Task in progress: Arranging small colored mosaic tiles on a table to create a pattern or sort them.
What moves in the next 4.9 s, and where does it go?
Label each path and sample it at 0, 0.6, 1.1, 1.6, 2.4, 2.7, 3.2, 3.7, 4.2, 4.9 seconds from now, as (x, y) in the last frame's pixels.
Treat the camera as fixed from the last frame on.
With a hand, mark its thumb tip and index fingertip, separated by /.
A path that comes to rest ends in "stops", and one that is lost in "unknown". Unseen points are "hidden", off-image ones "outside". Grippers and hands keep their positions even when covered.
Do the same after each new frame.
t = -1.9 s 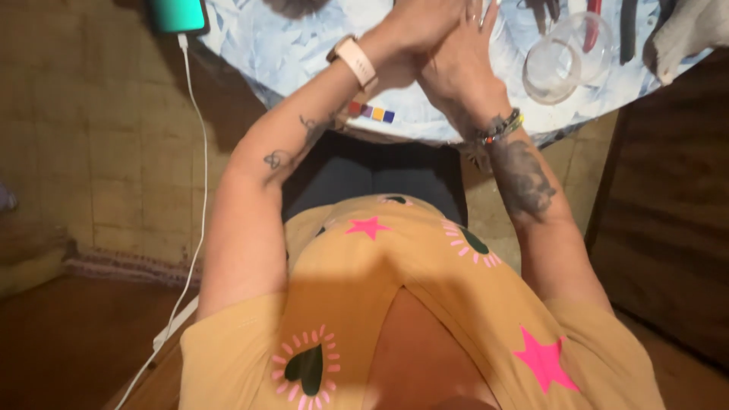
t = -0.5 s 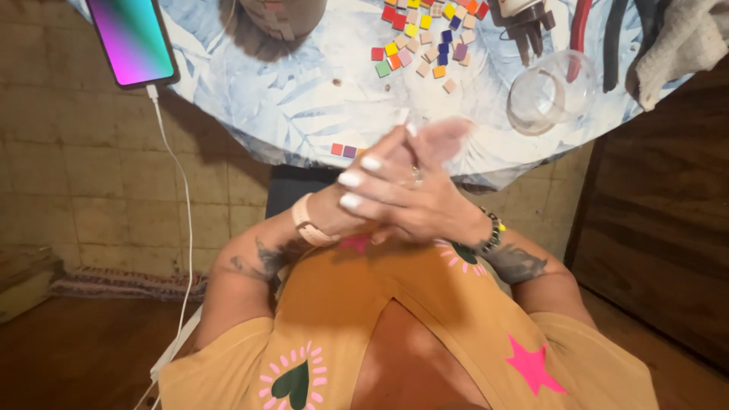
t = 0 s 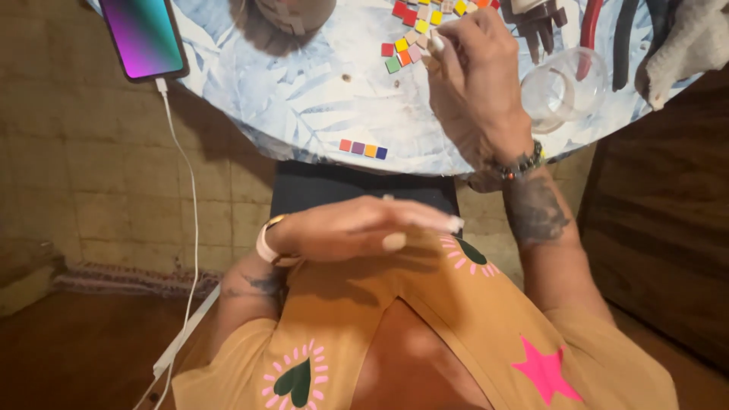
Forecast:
left hand: (402, 241)/(451, 231) (283, 261)/(346, 231) (292, 195)/(311, 161) (258, 183)/(268, 149) (262, 186)/(272, 152) (260, 187)/(271, 152) (258, 188)/(269, 150) (303, 187)/(320, 146) (253, 241)/(410, 140) (262, 145)/(303, 97)
right hand: (444, 37)/(442, 31) (437, 59)/(487, 28) (408, 174)/(409, 146) (405, 166)/(406, 162) (389, 170)/(392, 157) (386, 169)/(390, 156) (379, 172)/(387, 149) (388, 197)/(422, 137) (447, 167)/(463, 94) (417, 178)/(426, 157)

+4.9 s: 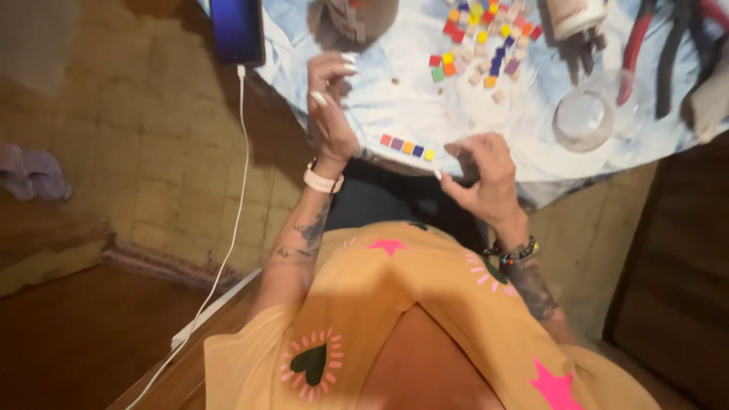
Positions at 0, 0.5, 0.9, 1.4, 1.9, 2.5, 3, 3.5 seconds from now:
left hand: (313, 102)/(351, 76) (294, 87)/(330, 68) (300, 85)/(323, 61) (295, 81)/(329, 68) (301, 79)/(335, 64) (302, 78)/(336, 63) (302, 76)/(337, 62) (303, 66)/(337, 58)
right hand: (443, 170)/(453, 151) (436, 155)/(442, 151) (433, 155)/(440, 149) (432, 155)/(439, 149) (435, 156)/(441, 149) (434, 158)/(441, 149) (516, 73)/(525, 80) (519, 40)/(513, 36)

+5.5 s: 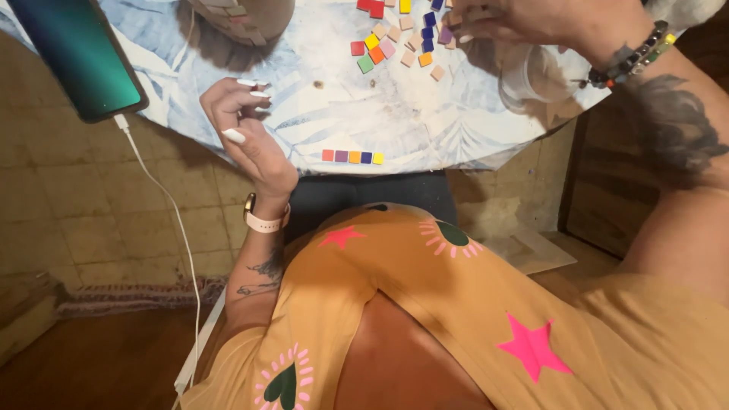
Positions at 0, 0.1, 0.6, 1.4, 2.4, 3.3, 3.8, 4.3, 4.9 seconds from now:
orange mosaic tile with beige back: (415, 42) (415, 42) (415, 42) (415, 42) (415, 42) (415, 42) (415, 42) (415, 42) (409, 65)
yellow mosaic tile with beige back: (407, 23) (407, 23) (407, 23) hidden hidden hidden hidden (400, 36) (403, 44)
right hand: (458, 31)/(458, 24) (457, 39)/(451, 32) (452, 26)/(447, 19) (419, 41)/(410, 31) (414, 67)/(407, 59) (425, 48)/(408, 37) (431, 42)/(430, 39) (425, 36)/(405, 29) (420, 52)/(415, 41)

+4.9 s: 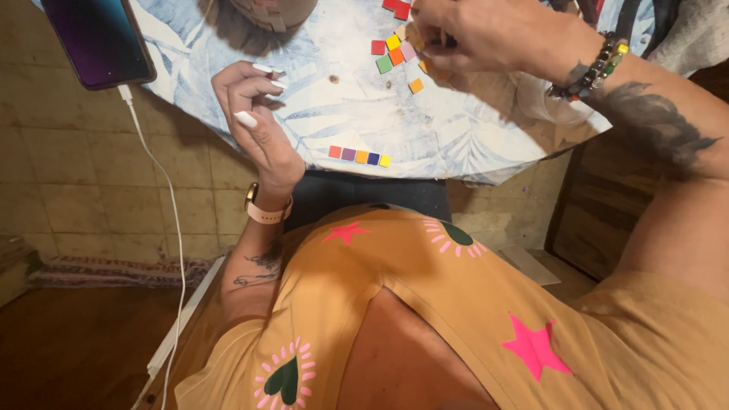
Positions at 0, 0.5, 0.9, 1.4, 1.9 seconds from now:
right hand: (435, 55)/(432, 43) (450, 30)/(437, 23) (442, 33)/(429, 27) (446, 27)/(440, 26) (442, 25)/(427, 12)

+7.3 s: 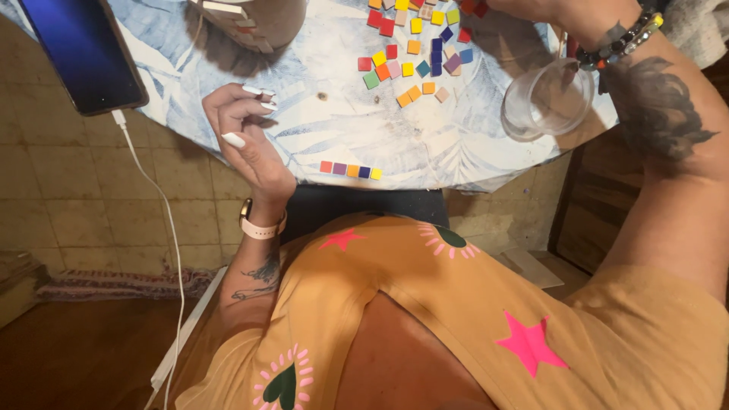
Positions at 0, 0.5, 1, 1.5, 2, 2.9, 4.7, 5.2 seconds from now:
yellow mosaic tile: (376, 174) (376, 174) (376, 174) (376, 174) (413, 132) stops
yellow mosaic tile: hidden (443, 46) (392, 173) (390, 176) (391, 172) (381, 174) stops
left hand: (226, 139)/(266, 112) (228, 142)/(269, 111) (236, 156)/(273, 130) (226, 153)/(253, 127) (203, 168)/(254, 139) (213, 162)/(259, 137) unknown

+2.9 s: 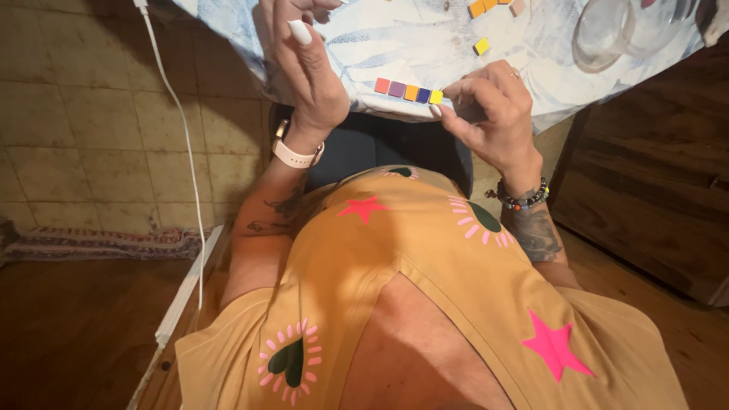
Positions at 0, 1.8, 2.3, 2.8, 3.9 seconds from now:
coral red mosaic tile: (382, 85) (382, 85) (382, 85) (382, 85) (365, 74)
right hand: (438, 101)/(451, 90) (478, 124)/(504, 134) (474, 127)/(502, 142) (473, 126)/(500, 143) (468, 122)/(494, 138)

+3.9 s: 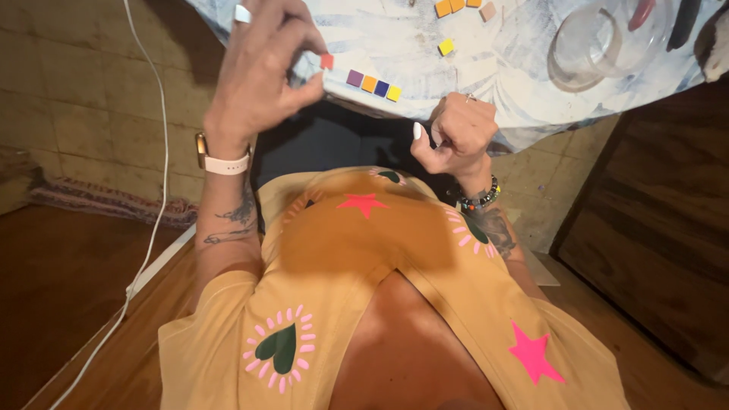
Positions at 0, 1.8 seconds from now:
left hand: (318, 65)/(314, 51) (289, 61)/(342, 27)

